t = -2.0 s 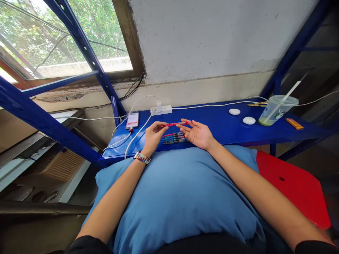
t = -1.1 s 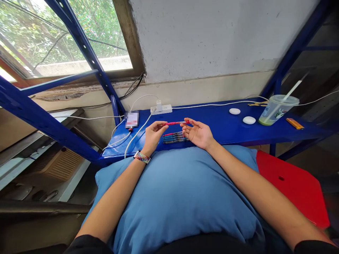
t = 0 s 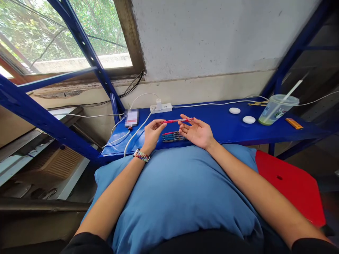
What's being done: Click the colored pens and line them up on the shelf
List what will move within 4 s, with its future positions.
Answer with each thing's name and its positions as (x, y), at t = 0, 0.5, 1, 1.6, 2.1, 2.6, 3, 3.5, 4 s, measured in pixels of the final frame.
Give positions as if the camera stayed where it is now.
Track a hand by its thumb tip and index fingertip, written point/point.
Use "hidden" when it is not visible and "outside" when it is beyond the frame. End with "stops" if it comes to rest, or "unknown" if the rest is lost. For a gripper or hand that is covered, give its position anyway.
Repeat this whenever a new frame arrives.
left hand: (168, 124)/(166, 122) (169, 124)/(168, 123) (169, 124)/(167, 123) (166, 124)/(165, 123) (168, 125)/(167, 124) (168, 125)/(166, 123) (171, 126)/(169, 126) (172, 127)/(170, 126) (172, 126)/(171, 132)
right hand: (191, 119)/(183, 115) (192, 119)/(184, 115) (193, 117)/(183, 114) (189, 117)/(182, 115) (188, 118)/(184, 116) (187, 118)/(183, 117) (194, 115)/(183, 114) (194, 114)/(184, 116) (185, 119)/(183, 122)

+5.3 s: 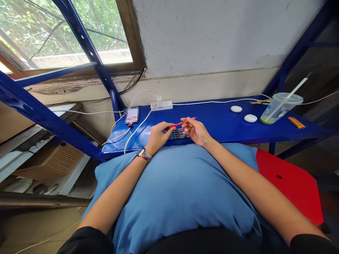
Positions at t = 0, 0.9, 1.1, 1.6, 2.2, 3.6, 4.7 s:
red click pen: (181, 123) (176, 127) stops
black click pen: (175, 138) (175, 138) (175, 138) (175, 138) (175, 138) (177, 122) (176, 121)
left hand: (176, 128)/(177, 127) (168, 127)/(170, 128) (167, 127)/(170, 128) (165, 124)/(167, 122) (165, 120)/(171, 123) (169, 123)/(171, 123) (171, 121)/(169, 122)
right hand: (186, 117)/(182, 119) (183, 127)/(180, 125) (183, 128)/(180, 127) (186, 123)/(182, 120) (185, 124)/(178, 122) (184, 121)/(184, 122) (186, 119)/(186, 119)

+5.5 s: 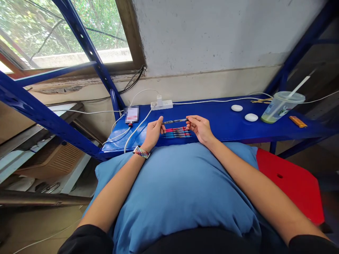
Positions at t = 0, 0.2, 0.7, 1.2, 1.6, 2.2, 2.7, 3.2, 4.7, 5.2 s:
left hand: (163, 115)/(165, 132) (165, 117)/(164, 123) (163, 117)/(161, 121) (160, 116)/(159, 123) (160, 115)/(159, 124) (162, 116)/(160, 128) (168, 120)/(168, 118) (169, 125)/(167, 116) (170, 121)/(169, 119) (171, 122)/(170, 120)
right hand: (186, 117)/(188, 118) (187, 117)/(188, 117) (194, 115)/(194, 115) (196, 114)/(197, 115) (198, 114)/(198, 114) (187, 118)/(188, 118) (187, 118)/(189, 118) (187, 119)/(188, 119) (191, 117)/(188, 114) (192, 119)/(190, 112)

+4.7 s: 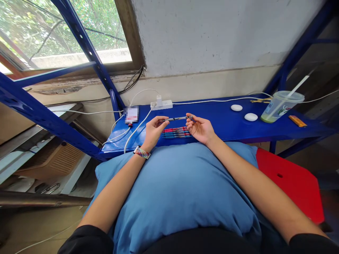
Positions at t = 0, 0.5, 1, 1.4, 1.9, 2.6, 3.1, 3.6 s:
black click pen: (178, 119) (180, 118) (178, 117) (178, 117) (179, 118) (179, 117) (176, 119) (176, 126)
left hand: (170, 121)/(168, 119) (171, 122)/(170, 120) (168, 121)/(168, 120) (168, 121)/(168, 120) (170, 122)/(169, 120) (169, 121)/(168, 120) (167, 122)/(167, 119) (166, 127)/(168, 126)
right hand: (191, 117)/(188, 114) (191, 119)/(189, 112) (192, 114)/(189, 111) (193, 115)/(189, 111) (194, 113)/(191, 111) (191, 117)/(191, 109) (186, 118)/(184, 118) (188, 125)/(181, 124)

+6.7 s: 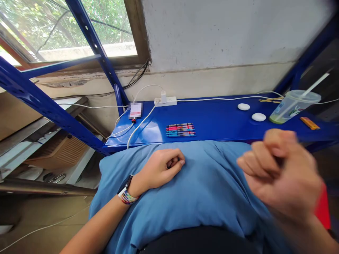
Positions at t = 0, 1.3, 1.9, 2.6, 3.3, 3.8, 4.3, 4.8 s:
blue click pen: (181, 135) (181, 135) (181, 135) (181, 135) (178, 137) (183, 122) (181, 122) (179, 119)
left hand: (182, 163)/(182, 168) (164, 119)/(166, 117) (169, 116)/(172, 117) (170, 118)/(173, 120) (172, 123)/(174, 123) (176, 124)/(177, 124) (173, 120)/(171, 130) (174, 119)/(173, 118)
right hand: (273, 128)/(266, 154) (199, 120)/(198, 114) (191, 119)/(187, 115) (190, 122)/(186, 121) (182, 139)/(183, 139) (189, 121)/(189, 121) (189, 121)/(189, 121) (193, 118)/(193, 118)

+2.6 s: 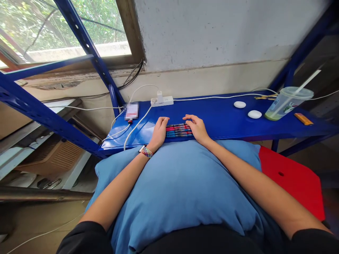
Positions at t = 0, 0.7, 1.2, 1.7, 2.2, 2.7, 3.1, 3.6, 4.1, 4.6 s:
blue click pen: (179, 136) (175, 137) (179, 122) (178, 122) (175, 118) (177, 118) (177, 117) (178, 116) (179, 116) (177, 121)
left hand: (166, 118)/(170, 120) (168, 123)/(170, 123) (173, 124)/(174, 124) (169, 120)/(168, 130) (170, 119)/(170, 118) (168, 116)/(167, 122) (165, 116)/(165, 120) (163, 115)/(162, 122) (161, 112)/(162, 123) (167, 115)/(164, 130)
right hand: (186, 122)/(183, 121) (180, 139)/(181, 139) (186, 120)/(186, 120) (186, 121)/(186, 120) (189, 118)/(189, 117) (190, 117)/(190, 117) (192, 114)/(193, 115) (197, 111)/(198, 114) (199, 111)/(200, 113) (189, 118)/(189, 119)

